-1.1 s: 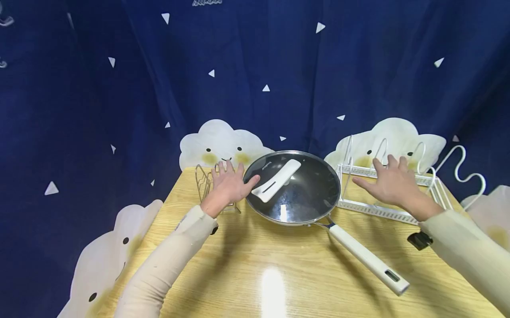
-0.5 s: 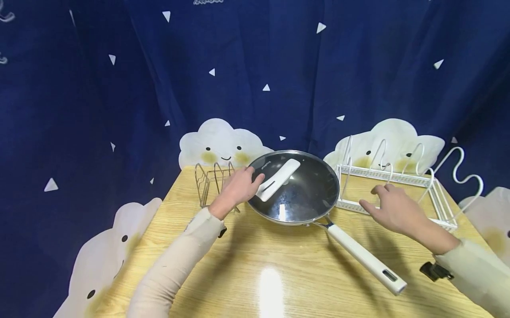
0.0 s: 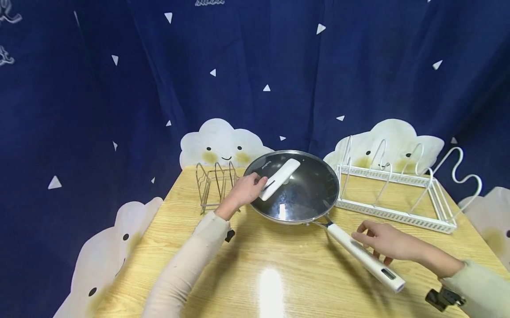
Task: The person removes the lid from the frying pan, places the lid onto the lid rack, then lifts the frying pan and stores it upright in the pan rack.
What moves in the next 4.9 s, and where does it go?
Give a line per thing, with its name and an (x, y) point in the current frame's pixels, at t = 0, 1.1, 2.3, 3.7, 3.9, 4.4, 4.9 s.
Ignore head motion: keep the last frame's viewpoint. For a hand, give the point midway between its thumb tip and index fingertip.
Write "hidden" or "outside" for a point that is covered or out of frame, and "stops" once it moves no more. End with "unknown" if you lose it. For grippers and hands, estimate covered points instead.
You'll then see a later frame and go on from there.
glass lid with white handle: (292, 186) (291, 186) (291, 186) (288, 183) (284, 180) (277, 170) (259, 153)
left hand: (266, 179) (278, 179) (280, 188) (280, 188) (277, 185) (272, 180) (257, 169)
right hand: (355, 237) (352, 252) (351, 253) (352, 254) (352, 253) (353, 250) (352, 215)

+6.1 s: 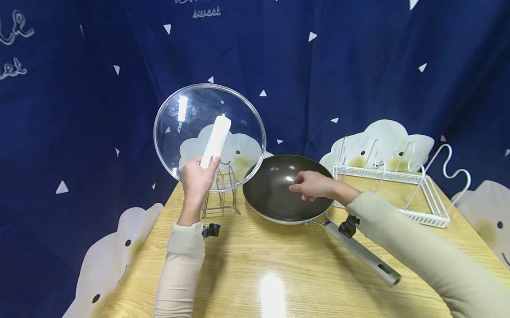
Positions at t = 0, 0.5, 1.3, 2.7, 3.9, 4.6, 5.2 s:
glass lid with white handle: (210, 138) (190, 133) (170, 136) (189, 146) (195, 157) (199, 163) (201, 164)
left hand: (217, 160) (205, 159) (191, 163) (204, 169) (209, 175) (211, 178) (214, 177)
right hand: (294, 187) (271, 184) (244, 179) (231, 180) stops

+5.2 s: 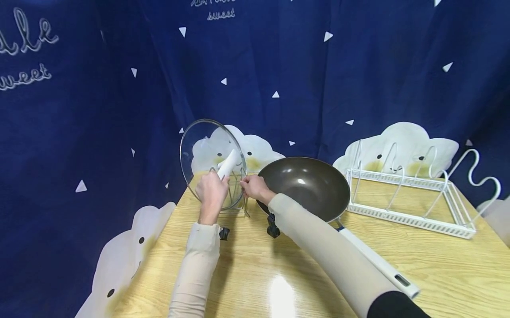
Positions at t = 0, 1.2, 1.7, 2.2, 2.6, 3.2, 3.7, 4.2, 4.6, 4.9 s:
left hand: (225, 178) (225, 178) (226, 177) (227, 178) (227, 178) (225, 166) (253, 171) (277, 190) (298, 210) (317, 229)
right hand: (243, 184) (242, 185) (242, 185) (242, 186) (243, 184) (259, 178) (292, 180) (326, 197) (349, 220) (364, 237)

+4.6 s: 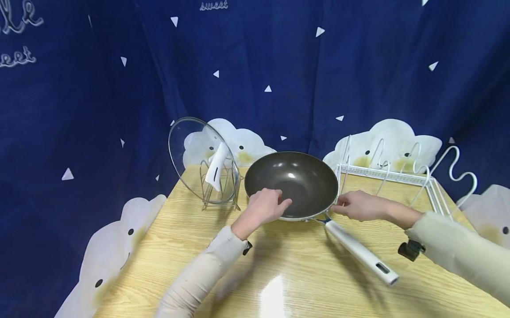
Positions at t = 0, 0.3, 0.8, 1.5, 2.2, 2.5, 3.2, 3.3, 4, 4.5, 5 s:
left hand: (288, 203) (305, 222) (327, 235) (342, 226) (343, 224) (340, 225) (333, 227) (333, 227) (325, 228) (317, 229) (312, 228)
right hand: (337, 212) (350, 228) (362, 256) (361, 258) (355, 263) (350, 266) (334, 269) (332, 268) (317, 266) (302, 265) (294, 260)

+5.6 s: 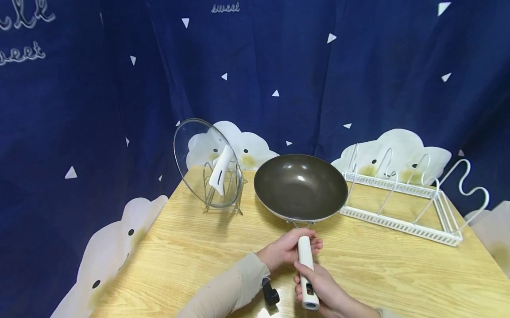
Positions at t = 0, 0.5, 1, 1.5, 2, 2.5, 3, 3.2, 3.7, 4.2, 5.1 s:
white frying pan with dark interior: (301, 188) (300, 188) (297, 186) (294, 177) (291, 167) (294, 151) (296, 138) (296, 132) (315, 114) (356, 108) (408, 113)
left hand: (319, 236) (316, 233) (316, 232) (315, 228) (318, 221) (320, 209) (331, 209) (334, 210) (350, 210) (376, 219) (406, 222)
right hand: (296, 266) (297, 273) (298, 273) (302, 272) (309, 270) (319, 269) (327, 265) (324, 264) (330, 263) (351, 267) (376, 274)

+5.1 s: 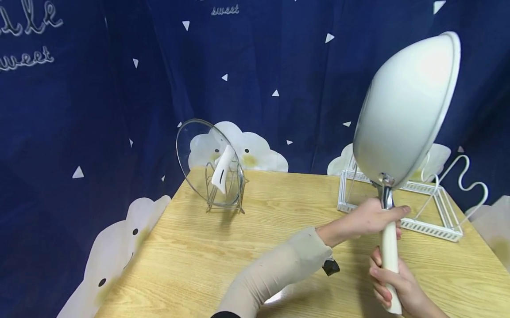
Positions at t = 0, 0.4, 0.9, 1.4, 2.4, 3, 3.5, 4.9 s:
white frying pan with dark interior: (405, 110) (407, 119) (407, 128) (403, 137) (394, 152) (388, 160) (385, 159) (381, 159)
left hand: (405, 217) (409, 222) (412, 225) (409, 224) (407, 230) (404, 228) (403, 227) (399, 225)
right hand: (376, 269) (381, 271) (385, 274) (385, 275) (387, 273) (386, 271) (384, 266) (378, 265)

